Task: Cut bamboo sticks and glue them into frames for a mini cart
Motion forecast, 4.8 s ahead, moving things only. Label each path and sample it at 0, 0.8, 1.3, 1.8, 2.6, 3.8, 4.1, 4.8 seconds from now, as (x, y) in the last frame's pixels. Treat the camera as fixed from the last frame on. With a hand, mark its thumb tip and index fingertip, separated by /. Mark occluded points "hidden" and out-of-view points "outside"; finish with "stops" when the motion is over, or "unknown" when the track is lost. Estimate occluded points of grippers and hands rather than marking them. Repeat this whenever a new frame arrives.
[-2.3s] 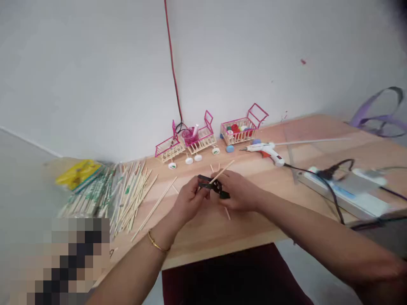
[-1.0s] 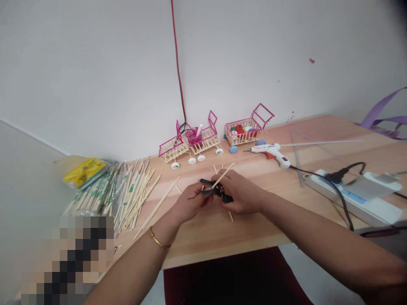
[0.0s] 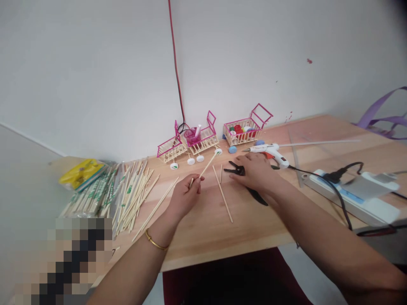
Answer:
bamboo stick: (203, 172) (209, 189) (204, 181) (199, 187) (194, 184) (194, 183) (197, 185) (205, 194)
short bamboo stick: hidden hidden (196, 183) (191, 191) (190, 188) (191, 186) (195, 188) (203, 197)
long bamboo stick: (223, 194) (223, 194) (223, 194) (223, 194) (223, 194) (218, 186) (212, 192) (215, 214)
short bamboo offcut: hidden hidden (216, 177) (216, 186) (227, 190) (224, 181) (223, 179) hidden
left hand: (200, 179)/(204, 180) (206, 193)/(208, 194) (207, 181)/(211, 184) (197, 175)/(195, 174) (193, 175)/(195, 173) (192, 173)/(196, 172) (196, 174)/(200, 172) (207, 182)/(210, 182)
right hand: (232, 172)/(237, 161) (215, 191)/(216, 192) (218, 178)/(212, 182) (214, 178)/(211, 177) (220, 182)/(224, 185) (224, 196)/(224, 198) (219, 203)/(221, 206) (208, 202)/(200, 203)

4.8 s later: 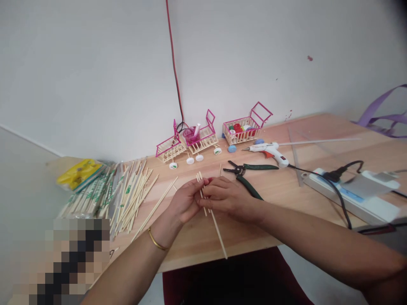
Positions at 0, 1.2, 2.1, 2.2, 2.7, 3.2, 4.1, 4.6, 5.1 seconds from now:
bamboo stick: (203, 194) (210, 185) (210, 185) (211, 186) (210, 185) (211, 184) (208, 184) (203, 182) (196, 179)
short bamboo stick: (202, 197) (211, 184) (211, 185) (212, 185) (211, 184) (213, 184) (213, 183) (210, 192) (206, 204)
long bamboo stick: (213, 216) (214, 177) (215, 179) (215, 179) (215, 177) (217, 176) (217, 174) (217, 179) (211, 181)
left hand: (206, 182)/(209, 181) (209, 194)/(214, 196) (213, 194)/(216, 197) (213, 193)/(216, 197) (213, 194)/(216, 196) (215, 192)/(217, 196) (213, 191)/(216, 191) (201, 180)/(203, 177) (211, 187)/(215, 196)
right hand: (207, 202)/(199, 203) (208, 191)/(214, 191) (209, 191)/(213, 192) (209, 191)/(213, 193) (209, 190)/(214, 192) (209, 189)/(216, 191) (216, 180)/(216, 184) (213, 182)/(213, 185) (214, 186)/(211, 188)

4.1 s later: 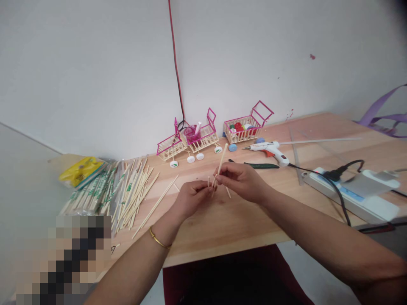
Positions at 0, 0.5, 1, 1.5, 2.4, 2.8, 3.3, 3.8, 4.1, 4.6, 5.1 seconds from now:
black cutting pliers with green handles: (243, 164) (243, 164) (243, 164) (243, 164) (243, 164) (241, 169) (242, 158) (224, 171) (219, 179) (219, 185) (218, 189)
bamboo stick: (209, 181) (204, 178) (200, 175) stops
short bamboo stick: (214, 181) (210, 190) (206, 202) (206, 202) hidden hidden hidden hidden hidden hidden hidden
long bamboo stick: (218, 171) (216, 176) (214, 180) (214, 182) (211, 176) (196, 167) (195, 165) (199, 168) (210, 174) (216, 182) (217, 181)
left hand: (213, 189)/(216, 189) (201, 178)/(204, 175) (211, 184)/(215, 194) (213, 189)/(213, 198) (209, 182)/(212, 189) (198, 172)/(200, 177) (196, 174)/(199, 178) (199, 176)/(202, 183) (207, 184)/(210, 190) (210, 189)/(212, 199) (210, 190)/(212, 192)
right hand: (217, 178)/(217, 182) (214, 180)/(214, 183) (214, 184)/(212, 186) (216, 189)/(211, 187) (216, 176)/(215, 176) (239, 182)/(250, 165) (239, 167)/(234, 156) (229, 185)/(215, 166) (228, 194)/(210, 172) (224, 197)/(209, 175) (223, 195)/(210, 184)

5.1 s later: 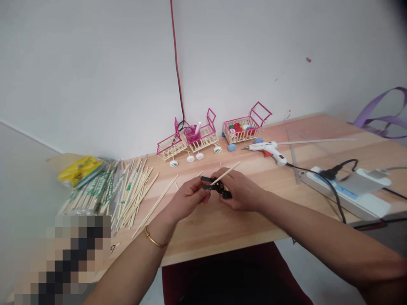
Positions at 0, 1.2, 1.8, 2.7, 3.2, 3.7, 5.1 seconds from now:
black cutting pliers with green handles: (219, 187) (218, 183) (219, 184) (218, 184) (217, 184) (218, 185) (243, 165)
long bamboo stick: (217, 180) (216, 175) (217, 176) (216, 175) (216, 175) (217, 174) (209, 185)
right hand: (223, 194)/(210, 182) (220, 192)/(210, 179) (222, 194)/(210, 182) (218, 193)/(210, 183) (216, 191)/(209, 182) (218, 192)/(212, 185) (215, 186)/(214, 188)

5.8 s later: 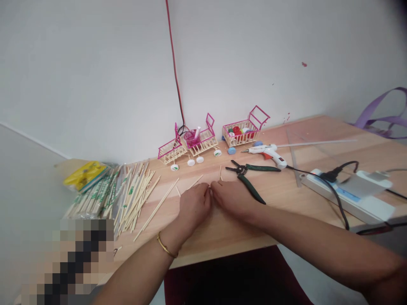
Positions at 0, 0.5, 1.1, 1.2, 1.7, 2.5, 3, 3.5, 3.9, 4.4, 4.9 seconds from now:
bamboo stick: (196, 181) (196, 181) (196, 181) (196, 181) (196, 181) (196, 181) (196, 181) (191, 175) (175, 166) (198, 176) (204, 181)
short bamboo stick: hidden (197, 189) (203, 182) (204, 183) (207, 187) (208, 191) (222, 164) (225, 161) (233, 153) (209, 174) (207, 182)
long bamboo stick: (210, 188) (200, 189) (208, 183) (210, 183) (211, 187) (211, 191) (224, 163) (227, 162) (235, 153) (211, 174) (209, 182)
left hand: (208, 189)/(209, 197) (203, 180)/(202, 177) (210, 187)/(212, 182) (210, 187)/(213, 183) (211, 190)/(217, 184) (213, 194)/(216, 194) (180, 170)/(181, 172) (192, 178)/(193, 180) (178, 167)/(177, 169) (204, 181)/(203, 185) (209, 187)/(211, 186)
right hand: (214, 190)/(216, 193) (221, 175)/(211, 169) (208, 192)/(202, 190) (208, 192)/(202, 189) (208, 196)/(202, 194) (209, 199)/(210, 199) (217, 172)/(220, 180) (220, 165)/(223, 172) (227, 159)/(228, 166) (210, 186)/(213, 191) (207, 194)/(209, 196)

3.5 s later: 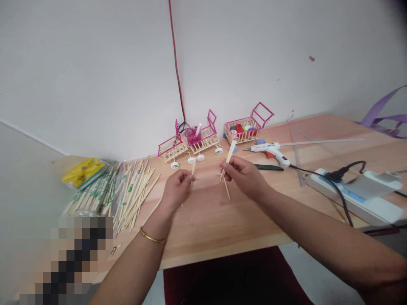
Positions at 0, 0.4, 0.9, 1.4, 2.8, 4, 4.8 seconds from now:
bamboo stick: (193, 174) (176, 165) (200, 175) (205, 180) (212, 186) (216, 186) (213, 183)
short bamboo stick: (227, 159) (236, 151) (211, 173) (208, 181) (214, 187) (217, 186) (214, 183)
long bamboo stick: (229, 160) (238, 152) (213, 173) (210, 181) (216, 187) (219, 186) (216, 183)
left hand: (193, 176)/(194, 179) (179, 165)/(178, 167) (206, 180)/(204, 184) (210, 186)/(212, 185) (215, 191)/(216, 195) (220, 194)/(217, 207) (217, 194)/(217, 198)
right hand: (222, 163)/(224, 171) (229, 157)/(230, 164) (211, 185)/(214, 190) (208, 193)/(210, 195) (212, 190)/(209, 187) (212, 177)/(218, 185) (211, 189)/(222, 193)

